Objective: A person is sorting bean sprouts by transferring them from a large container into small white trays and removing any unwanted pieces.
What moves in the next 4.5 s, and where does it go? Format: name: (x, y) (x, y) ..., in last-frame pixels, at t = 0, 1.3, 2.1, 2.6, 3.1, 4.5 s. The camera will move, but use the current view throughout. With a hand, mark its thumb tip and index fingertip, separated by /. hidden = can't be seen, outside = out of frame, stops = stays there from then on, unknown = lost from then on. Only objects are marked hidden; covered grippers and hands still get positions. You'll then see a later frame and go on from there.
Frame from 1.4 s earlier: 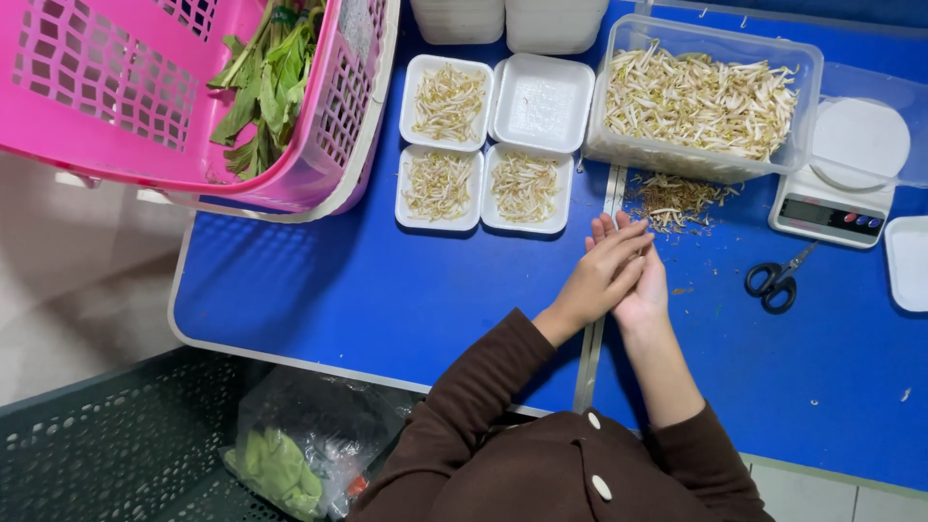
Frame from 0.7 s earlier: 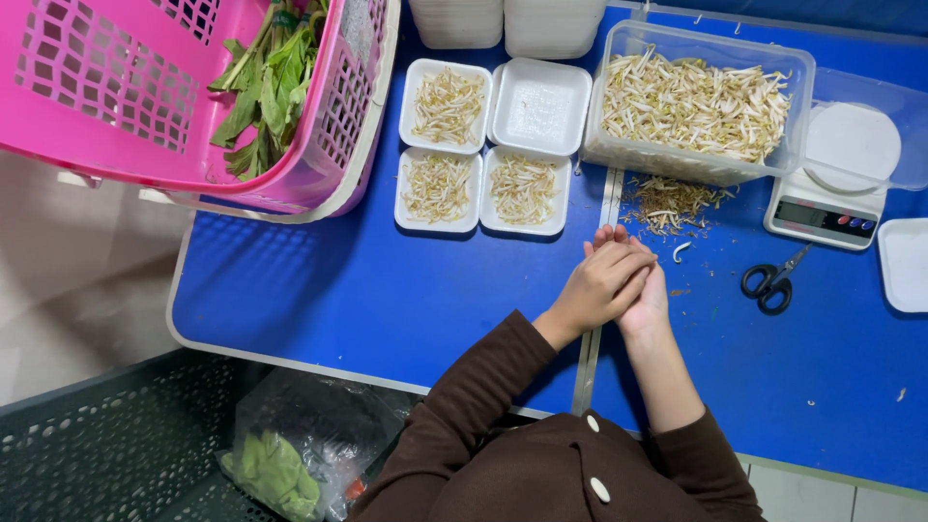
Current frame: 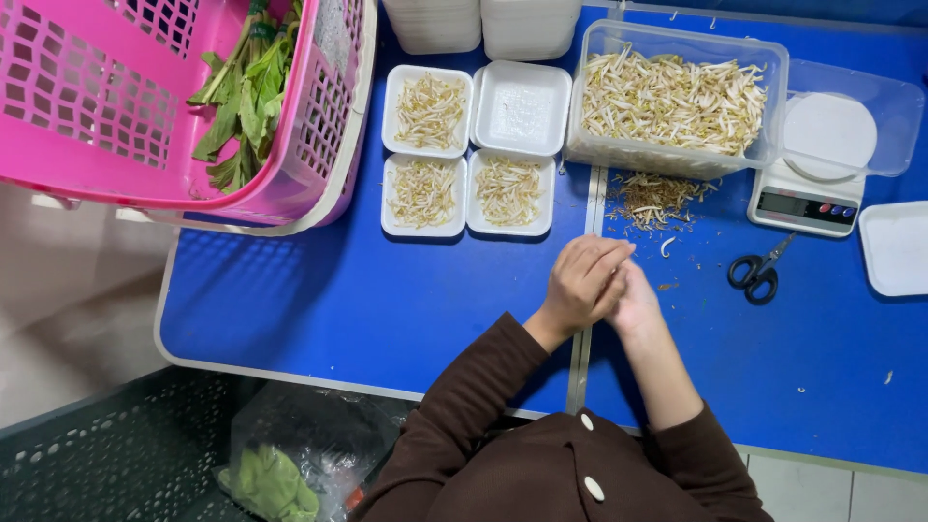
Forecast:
left hand: (626, 267)/(634, 248) (731, 370)/(738, 298) (740, 443)/(697, 412) (739, 467)/(739, 430) (746, 471)/(731, 441) (732, 441)/(737, 419)
right hand: (626, 233)/(620, 228) (836, 29)/(799, 44) unknown

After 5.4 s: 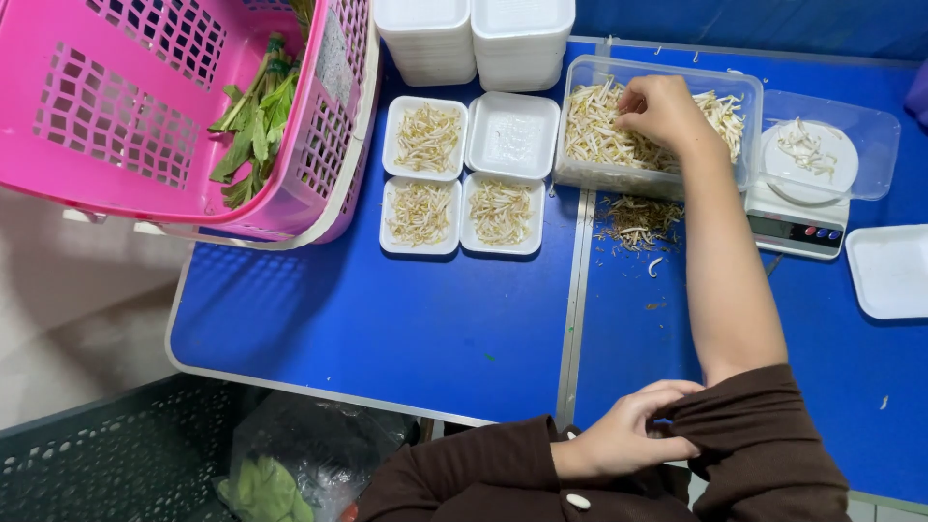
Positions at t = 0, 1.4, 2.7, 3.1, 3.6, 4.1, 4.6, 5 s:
left hand: (695, 449)/(709, 411) (694, 454)/(705, 413) (713, 470)/(738, 447) (701, 418)/(687, 408) (679, 393)/(679, 372) (677, 278)/(672, 288) (611, 199)/(615, 200) (709, 464)/(697, 476)
right hand: (615, 125)/(621, 114) (641, 91)/(649, 82) (606, 136)/(611, 112) (606, 133)/(611, 112) (607, 134)/(612, 115) (619, 88)/(626, 102) (616, 82)/(609, 100) (672, 58)/(660, 72)

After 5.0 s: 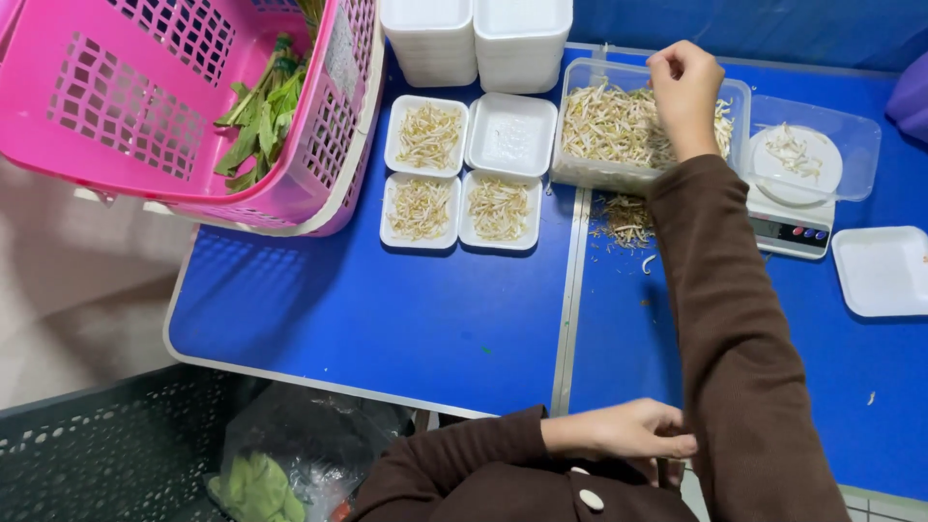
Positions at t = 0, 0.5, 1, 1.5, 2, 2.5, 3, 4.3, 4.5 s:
handful of bean sprouts: hidden hidden hidden hidden (659, 84) (621, 115) (629, 161) (609, 209) (612, 203)
left hand: (701, 443)/(690, 456) (733, 506)/(696, 500) (712, 511)/(695, 508) (627, 141)/(644, 145) (602, 93)/(626, 87) (607, 117)/(637, 107) (616, 153)/(653, 139) (613, 164)/(657, 159) (606, 167)/(645, 154)
right hand: (660, 58)/(649, 71) (648, 70)/(634, 81) (647, 85)/(640, 97) (609, 137)/(613, 134) (652, 85)/(658, 84) (604, 131)/(602, 122) (677, 183)/(678, 164) (623, 210)/(620, 199) (627, 188)/(631, 178)

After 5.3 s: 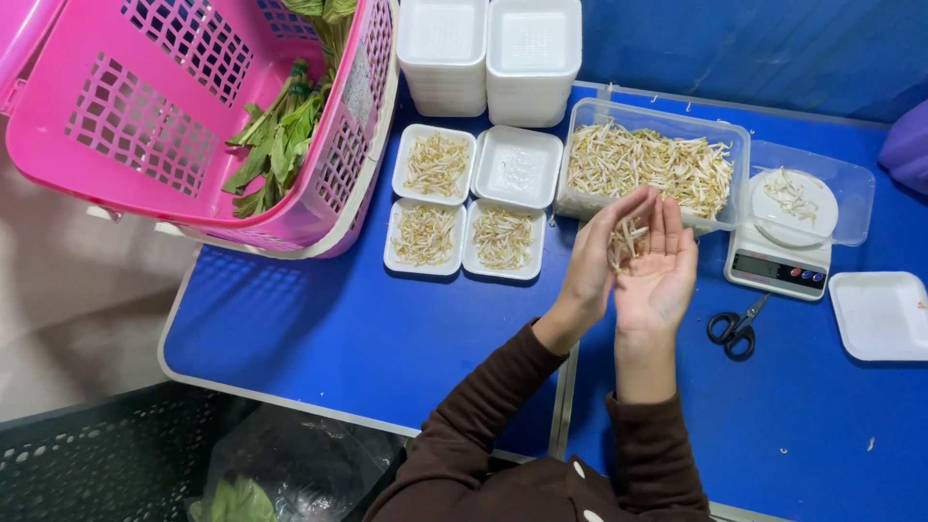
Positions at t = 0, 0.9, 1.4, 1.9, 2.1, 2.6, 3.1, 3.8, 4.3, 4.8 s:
handful of bean sprouts: (626, 242) (825, 183) (790, 189) stops
handful of bean sprouts: hidden hidden hidden hidden hidden (637, 172) (689, 143) (605, 257) (621, 267) (624, 266)
left hand: (617, 209)/(642, 185) (594, 232)/(629, 192) (588, 225)/(622, 200) (603, 225)/(638, 204) (611, 229)/(645, 211) (616, 219)/(644, 207) (595, 197)/(607, 178) (615, 213)/(654, 202) (622, 229)/(661, 221) (629, 227)/(672, 220)
right hand: (677, 223)/(659, 209) (854, 169)/(849, 151) (841, 121)/(821, 113) (623, 193)/(620, 143) (621, 196)/(616, 156) (630, 178)/(634, 171) (689, 136)/(692, 138) (607, 251)/(607, 243) (627, 251)/(631, 237) (691, 252)/(697, 245)

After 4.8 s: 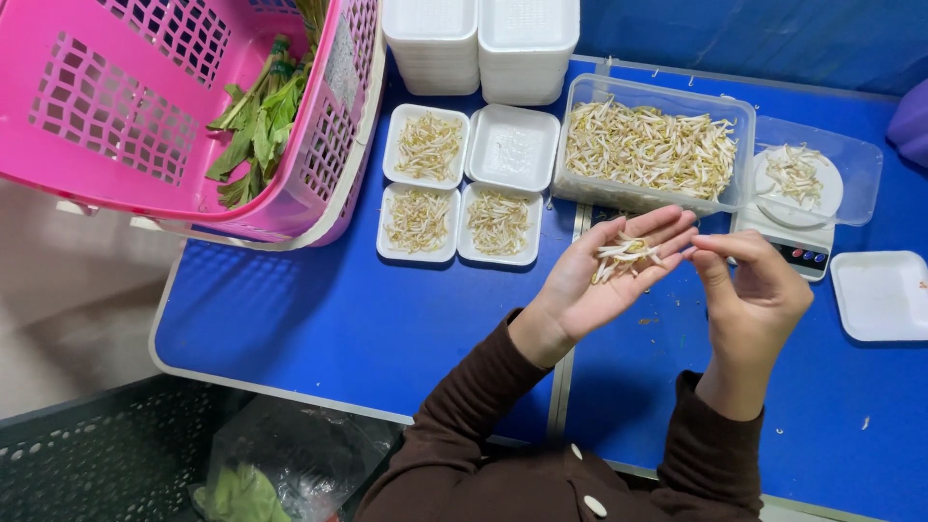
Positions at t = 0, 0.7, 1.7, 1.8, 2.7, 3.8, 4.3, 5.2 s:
handful of bean sprouts: (624, 257) (617, 257) hidden hidden (790, 169) stops
handful of bean sprouts: hidden hidden hidden hidden hidden hidden (655, 142) (578, 243)
left hand: (630, 218)/(676, 210) (616, 220)/(668, 208) (677, 242)/(684, 211) (680, 243)/(690, 214) (623, 257)/(649, 234) (611, 245)/(642, 222) (583, 224)/(614, 203) (589, 191)/(620, 182)
right hand: (696, 245)/(702, 238) (651, 341)/(638, 346) (675, 236)/(662, 226) (677, 235)/(667, 226) (834, 116)/(820, 109) (623, 174)/(626, 145) (656, 141)/(658, 131) (585, 230)/(590, 222)

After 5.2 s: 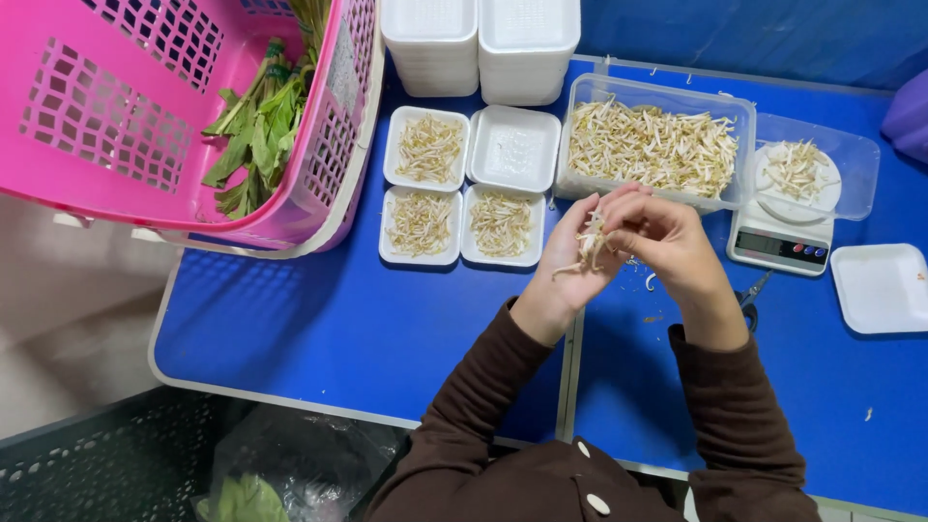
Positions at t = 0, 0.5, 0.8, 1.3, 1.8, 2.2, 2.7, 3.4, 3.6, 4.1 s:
handful of bean sprouts: (590, 244) (603, 253) (609, 258) (622, 258) (622, 260) (623, 263) (622, 255) (620, 258) (620, 258) (621, 266)
left hand: (598, 191)/(629, 182) (614, 209)/(654, 195) (621, 214)/(660, 203) (626, 213)/(668, 203) (632, 218)/(672, 206) (640, 223)/(681, 211) (624, 218)/(671, 209) (624, 218)/(667, 207) (626, 219)/(670, 207) (636, 228)/(677, 216)
right hand: (599, 231)/(604, 224) (614, 242)/(616, 238) (624, 248)/(632, 230) (684, 242)/(690, 233) (668, 261)/(670, 250) (670, 259)/(670, 259) (597, 300)/(598, 284) (608, 302)/(594, 298) (648, 275)/(633, 272) (644, 256)/(633, 257)

